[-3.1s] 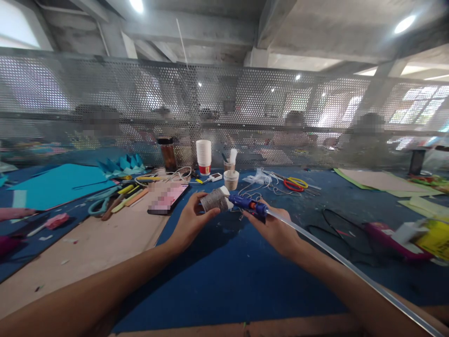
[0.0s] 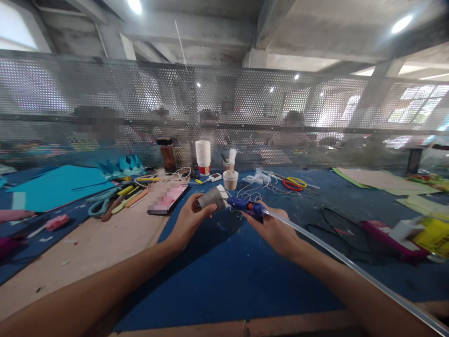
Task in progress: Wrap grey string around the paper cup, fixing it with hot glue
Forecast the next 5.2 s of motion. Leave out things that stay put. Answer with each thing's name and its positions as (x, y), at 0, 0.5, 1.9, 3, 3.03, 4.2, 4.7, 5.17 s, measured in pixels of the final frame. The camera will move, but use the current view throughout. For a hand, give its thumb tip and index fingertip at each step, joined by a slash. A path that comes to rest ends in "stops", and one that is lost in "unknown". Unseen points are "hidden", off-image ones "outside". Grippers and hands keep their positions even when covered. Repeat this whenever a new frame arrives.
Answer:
blue hot glue gun: (250, 207) (250, 207) (249, 208) (249, 208) (249, 208) (249, 209) (253, 206) (244, 232)
left hand: (217, 203)/(209, 196) (216, 203)/(209, 196) (213, 200)/(210, 198) (211, 199)/(212, 199) (211, 199)/(211, 199) (209, 197)/(212, 201) (208, 197)/(207, 197) (212, 200)/(207, 196)
right hand: (245, 214)/(251, 213) (245, 213)/(251, 213) (245, 215)/(252, 215) (245, 215)/(251, 215) (245, 215)/(251, 215) (245, 215)/(251, 215) (250, 219)/(262, 231) (248, 233)/(264, 244)

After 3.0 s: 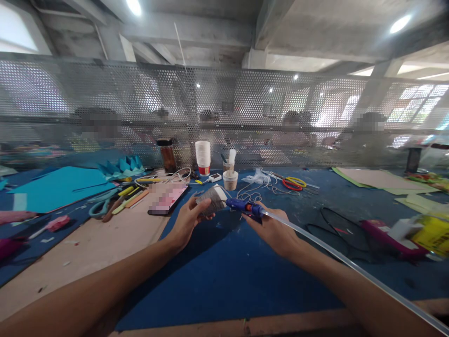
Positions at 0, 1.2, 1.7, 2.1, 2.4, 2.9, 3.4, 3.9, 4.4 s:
blue hot glue gun: (248, 208) (249, 209) (252, 206) (245, 232) (247, 234) (251, 235) stops
left hand: (211, 200)/(211, 199) (209, 197)/(212, 201) (208, 197)/(207, 198) (212, 200)/(207, 196) (212, 202)/(208, 196) (217, 207)/(209, 196) stops
right hand: (245, 215)/(251, 215) (245, 215)/(250, 215) (249, 219)/(261, 231) (248, 233)/(264, 243) (250, 231)/(267, 234) (238, 202)/(233, 199) (233, 209)/(232, 210) (232, 212)/(231, 214) (233, 213)/(231, 216)

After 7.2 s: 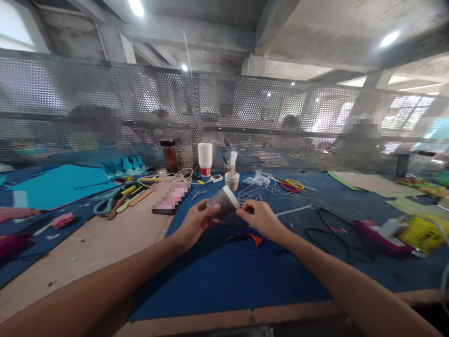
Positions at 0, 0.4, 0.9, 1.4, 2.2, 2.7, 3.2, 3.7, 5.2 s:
blue hot glue gun: (254, 233) (254, 233) (254, 233) (254, 233) (254, 233) (254, 233) (254, 228) (251, 189) (252, 210)
left hand: (221, 206)/(221, 204) (219, 201)/(223, 201) (227, 214)/(220, 193) (223, 210)/(215, 193) (227, 213)/(223, 201) (218, 201)/(216, 197) (216, 200)/(214, 196) stops
right hand: (238, 210)/(243, 217) (234, 211)/(240, 201) (235, 210)/(237, 209) (241, 208)/(238, 205) (250, 200)/(243, 184) (265, 231)/(275, 233) (264, 229)/(265, 231) (259, 192)/(257, 204) (246, 219)/(253, 220)

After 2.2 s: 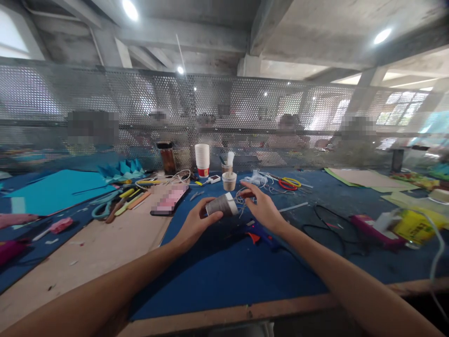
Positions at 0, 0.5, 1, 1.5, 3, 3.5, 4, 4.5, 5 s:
paper cup wrapped in grey string: (221, 206) (215, 200) (214, 199) (213, 199) stops
blue hot glue gun: (257, 230) (257, 230) (250, 226) (245, 188) (247, 208) stops
left hand: (224, 212)/(220, 201) (215, 201)/(214, 197) stops
right hand: (247, 199)/(240, 183) (262, 229)/(272, 230) (260, 227)/(262, 229) (254, 190)/(253, 202) (243, 218)/(250, 219) stops

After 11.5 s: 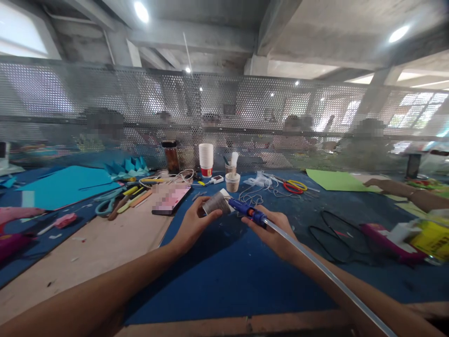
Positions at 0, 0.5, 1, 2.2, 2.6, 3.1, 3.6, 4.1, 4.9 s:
left hand: (222, 209)/(215, 200) (222, 210)/(216, 201) (223, 209)/(216, 201) (218, 205)/(213, 199) (217, 204)/(212, 199) (214, 202)/(212, 197) (216, 204)/(212, 198) (221, 207)/(215, 201) (219, 207)/(215, 201)

